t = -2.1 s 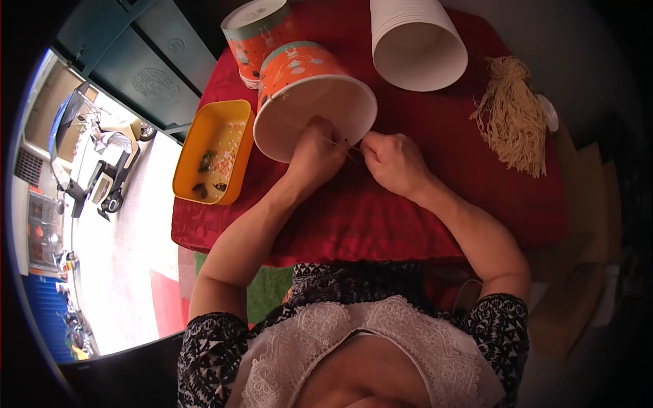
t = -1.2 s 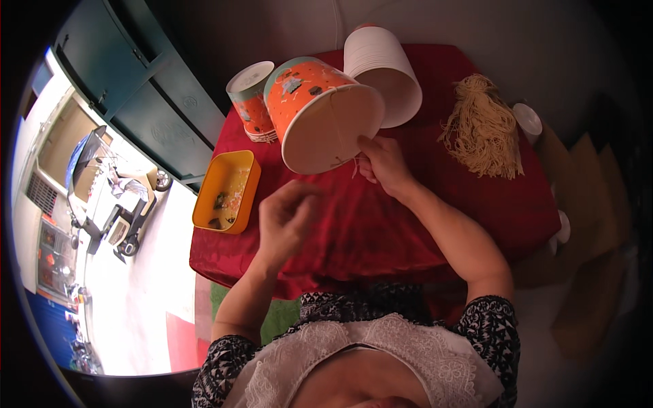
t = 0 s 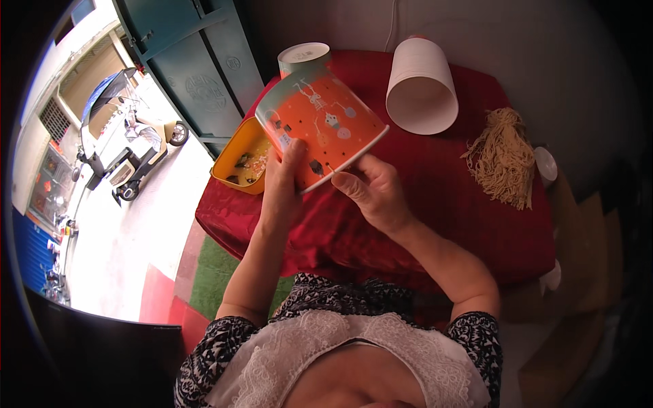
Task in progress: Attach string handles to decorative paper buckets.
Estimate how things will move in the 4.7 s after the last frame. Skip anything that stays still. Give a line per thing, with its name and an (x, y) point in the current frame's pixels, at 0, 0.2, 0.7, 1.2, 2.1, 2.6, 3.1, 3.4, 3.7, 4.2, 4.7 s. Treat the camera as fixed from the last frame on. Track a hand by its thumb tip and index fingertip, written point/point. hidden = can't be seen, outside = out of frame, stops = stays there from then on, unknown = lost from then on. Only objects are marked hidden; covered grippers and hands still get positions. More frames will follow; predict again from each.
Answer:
orange decorated paper bucket: (320, 130) (323, 139) (292, 155) (280, 132) (268, 43) (305, 49) (310, 63) (309, 67) (309, 69) (310, 74) (309, 77)
left hand: (294, 141)/(305, 127) (290, 158)/(303, 142) (273, 192)/(249, 160) (275, 164)/(236, 138) (270, 51)/(242, 44) (301, 59)/(277, 38) (307, 76)/(282, 50) (308, 79)/(286, 54) (308, 82)/(286, 53) (305, 89)/(291, 63) (328, 42)/(319, 26)
right hand: (338, 172)/(330, 164) (326, 187)/(320, 187) (298, 221)/(294, 210) (337, 221)/(337, 222) (419, 221)/(419, 224) stops

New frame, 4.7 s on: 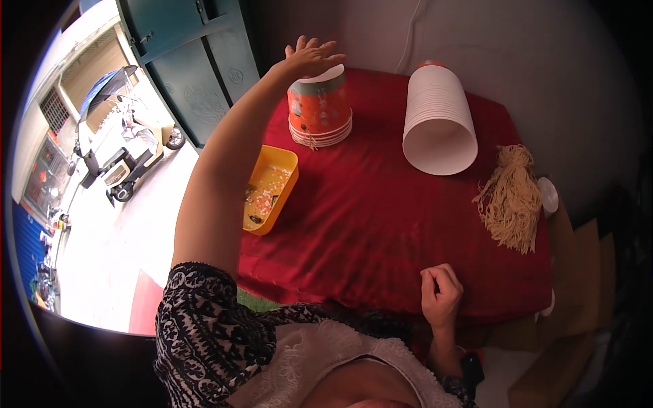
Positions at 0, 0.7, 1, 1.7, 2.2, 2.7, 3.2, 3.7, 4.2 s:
orange decorated paper bucket: hidden hidden hidden hidden (442, 143) (440, 143) (438, 156) (433, 139) (399, 152)
left hand: (342, 65)/(332, 45) (348, 81)/(339, 65) (342, 69)/(335, 56) (374, 170)/(370, 171) (380, 178)/(373, 181) (380, 179)/(373, 183) (373, 170)/(367, 175) (366, 160)/(366, 174) (356, 149)/(360, 148)
right hand: (427, 271)/(427, 273) (424, 273)/(425, 274) (420, 273)/(422, 275) (450, 220)/(453, 214) (474, 149)/(482, 151) (476, 152)/(480, 155) (481, 163)/(483, 178) (474, 165)/(468, 169) (434, 180)/(430, 191)

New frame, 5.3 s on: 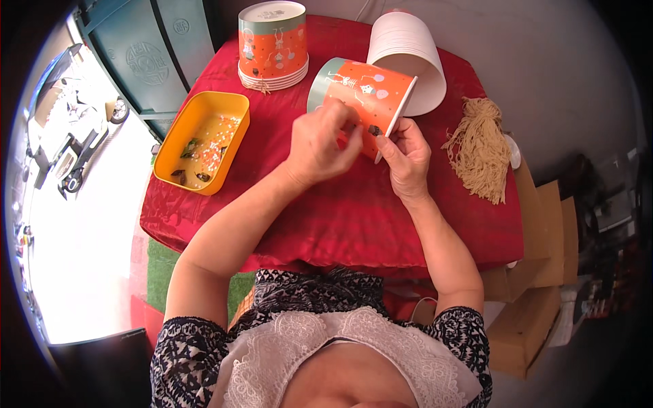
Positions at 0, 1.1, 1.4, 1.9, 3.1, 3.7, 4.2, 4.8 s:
orange decorated paper bucket: (362, 102) (360, 96) (361, 96) (362, 96) (365, 97) (347, 117) (327, 115) (327, 115)
left hand: (357, 128)/(352, 122) (359, 135)/(360, 127) (362, 136)/(363, 128) (362, 138)/(361, 127) (365, 137)/(360, 130) (223, 96)/(219, 96) (195, 124)/(189, 127) (268, 120)/(270, 116)
right hand: (379, 134)/(383, 126) (372, 144)/(375, 133) (373, 144)/(375, 133) (373, 145)/(376, 133) (367, 147)/(372, 139) (379, 138)/(379, 130) (412, 155)/(413, 146) (457, 139)/(453, 133)

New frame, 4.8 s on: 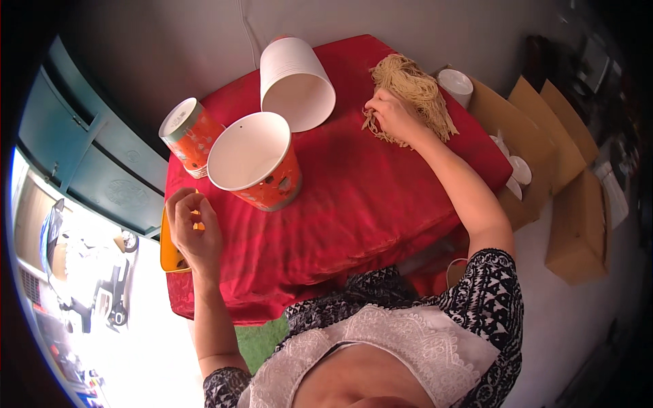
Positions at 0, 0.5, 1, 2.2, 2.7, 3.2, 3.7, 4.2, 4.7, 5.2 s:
single beige string: hidden hidden (330, 170) (335, 191) (332, 190) (332, 196) (333, 168) (332, 166) (333, 172) (312, 208)
left hand: (201, 201)/(199, 198) (225, 211)/(210, 187) (241, 206)/(231, 195) (299, 245)/(293, 245) (285, 220)/(285, 237) (282, 231)/(281, 238) (247, 218)/(246, 218) (236, 212)/(236, 211) (258, 180)/(269, 169) (263, 180)/(263, 181)
right hand: (376, 111)/(370, 109) (366, 113)/(369, 115) (319, 177)/(322, 186) (303, 244)/(305, 237) (300, 227)/(303, 230) (293, 234)/(302, 235) (284, 190)/(295, 196) (279, 184)/(287, 190) (275, 181)/(280, 184) (274, 171)/(287, 188)

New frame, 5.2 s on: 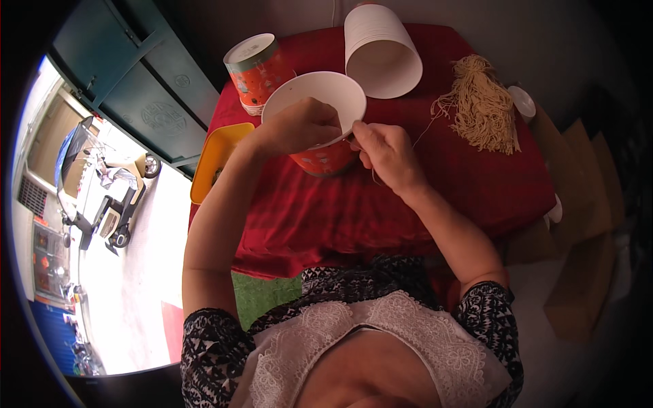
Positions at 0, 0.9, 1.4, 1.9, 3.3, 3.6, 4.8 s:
orange decorated paper bucket: (315, 121) (304, 109) (310, 117) (308, 118) (308, 116) (309, 115) (314, 113)
single beige string: (377, 177) (368, 166) (376, 169) (379, 169) (359, 184) stops
left hand: (334, 134)/(331, 135) (337, 127)/(332, 129) (350, 135)/(348, 136) (349, 143)/(349, 139) (347, 142)/(347, 141) (345, 137)/(344, 139) (343, 139)/(341, 132)
right hand: (352, 128)/(356, 150) (345, 126)/(352, 138) (354, 133)/(362, 136) (362, 145)/(366, 148) (356, 138)/(355, 134) (356, 140)/(356, 138) (354, 133)/(350, 128)

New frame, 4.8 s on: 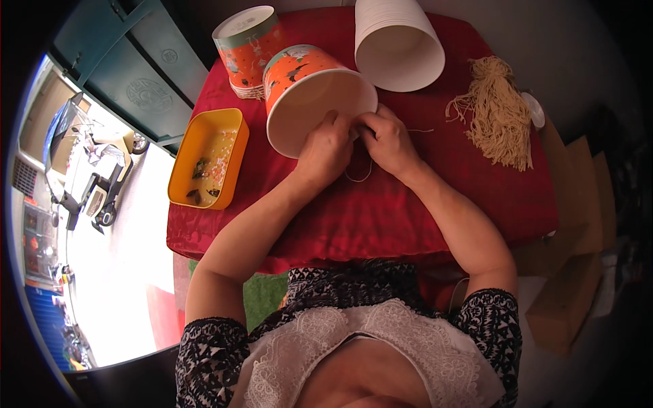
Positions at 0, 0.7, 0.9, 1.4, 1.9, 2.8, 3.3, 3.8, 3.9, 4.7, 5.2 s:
single beige string: (360, 180) (360, 180) (359, 181) (359, 176) (358, 167) (362, 167) (362, 149) (365, 147) (365, 147) (382, 135) (366, 131)
right hand: (360, 127)/(356, 121) (363, 130)/(356, 124) (363, 135)/(360, 130) (365, 143)/(364, 139) (364, 148)/(361, 140) (364, 141)/(360, 140) (364, 157)/(364, 151) (365, 150)/(368, 145) (360, 151)/(363, 146) (401, 115)/(402, 107) (365, 132)/(363, 124)

